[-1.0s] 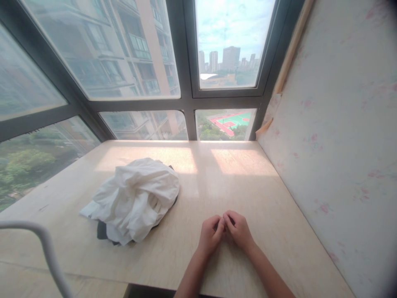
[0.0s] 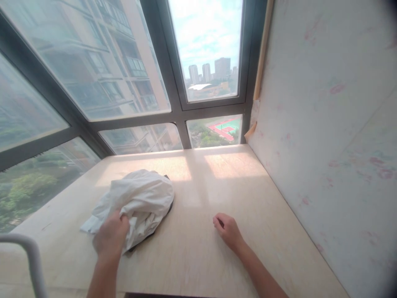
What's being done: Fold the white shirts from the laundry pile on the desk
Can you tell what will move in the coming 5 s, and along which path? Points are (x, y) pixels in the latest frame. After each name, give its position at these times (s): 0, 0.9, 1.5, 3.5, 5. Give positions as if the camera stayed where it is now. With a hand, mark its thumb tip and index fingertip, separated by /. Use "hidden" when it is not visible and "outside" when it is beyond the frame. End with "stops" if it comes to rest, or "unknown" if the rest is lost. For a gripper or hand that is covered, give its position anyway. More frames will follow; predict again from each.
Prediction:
white T-shirt with small chest logo: (138, 201) (232, 208) (229, 207) (214, 205) (218, 193)
left hand: (128, 213)/(126, 211) (200, 186)/(203, 188) (196, 223)/(197, 215) unknown
right hand: (218, 219)/(220, 228) (267, 232)/(265, 231) (233, 246)/(224, 229) (241, 215)/(239, 217) (239, 140)/(240, 138)

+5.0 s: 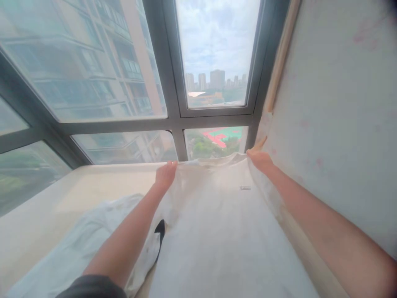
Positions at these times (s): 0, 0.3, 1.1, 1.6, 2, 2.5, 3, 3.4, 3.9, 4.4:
white T-shirt with small chest logo: (225, 232) (223, 230) (222, 235) (221, 230) (221, 229) (221, 228) (217, 228) (217, 228) (215, 220) (211, 220)
left hand: (182, 168)/(178, 162) (172, 200)/(173, 194) (154, 210)/(158, 202) (161, 190)/(158, 191) unknown
right hand: (247, 157)/(247, 154) (237, 181)/(236, 174) (225, 199)/(224, 189) (226, 199)/(225, 190) unknown

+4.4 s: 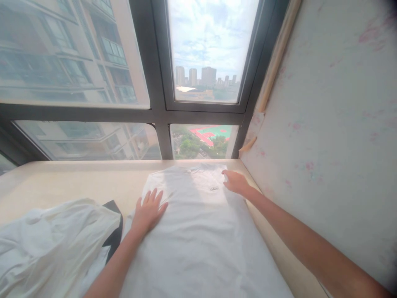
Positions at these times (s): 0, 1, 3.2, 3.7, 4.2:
white T-shirt with small chest logo: (195, 228) (206, 233) (210, 271) (211, 277) (216, 266)
left hand: (165, 204)/(162, 192) (175, 196)/(172, 186) unknown
right hand: (226, 183)/(224, 175) (234, 195)/(232, 185) outside outside outside

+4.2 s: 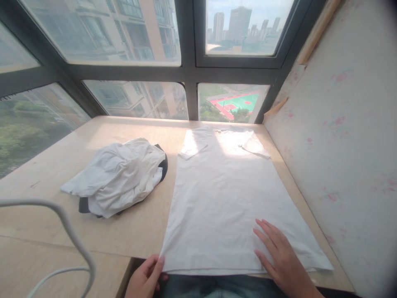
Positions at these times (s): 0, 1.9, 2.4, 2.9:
white T-shirt with small chest logo: (228, 192) (229, 189) (238, 190) (245, 199)
right hand: (259, 252)/(254, 232) (177, 143)/(179, 139) (196, 129)/(198, 130) (218, 138)/(216, 133)

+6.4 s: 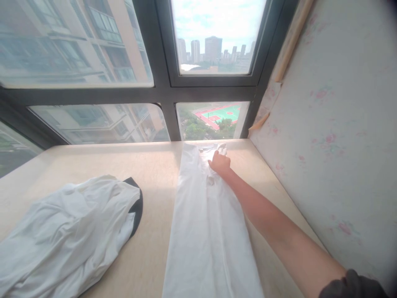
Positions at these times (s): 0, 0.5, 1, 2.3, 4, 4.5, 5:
white T-shirt with small chest logo: (208, 219) (209, 217) (216, 211) (219, 236) stops
right hand: (210, 161)/(216, 156) (233, 153)/(232, 152) (244, 171)/(244, 164) (270, 295)/(259, 265) outside outside/(272, 295) (252, 184)/(252, 172)

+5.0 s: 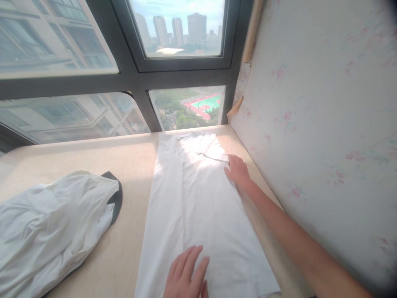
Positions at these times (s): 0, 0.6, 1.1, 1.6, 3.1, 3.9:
white T-shirt with small chest logo: (195, 211) (195, 203) (196, 201) (197, 198) (198, 188) (196, 196)
left hand: (193, 278)/(206, 262) (214, 180)/(210, 167) (219, 175)/(215, 163) (229, 168)/(225, 156) (214, 134)/(211, 134) (207, 145)/(203, 143)
right hand: (227, 167)/(228, 156) (220, 157)/(217, 152) (231, 143)/(230, 146) (237, 139)/(236, 143) (230, 162)/(224, 162) (226, 158)/(226, 156)

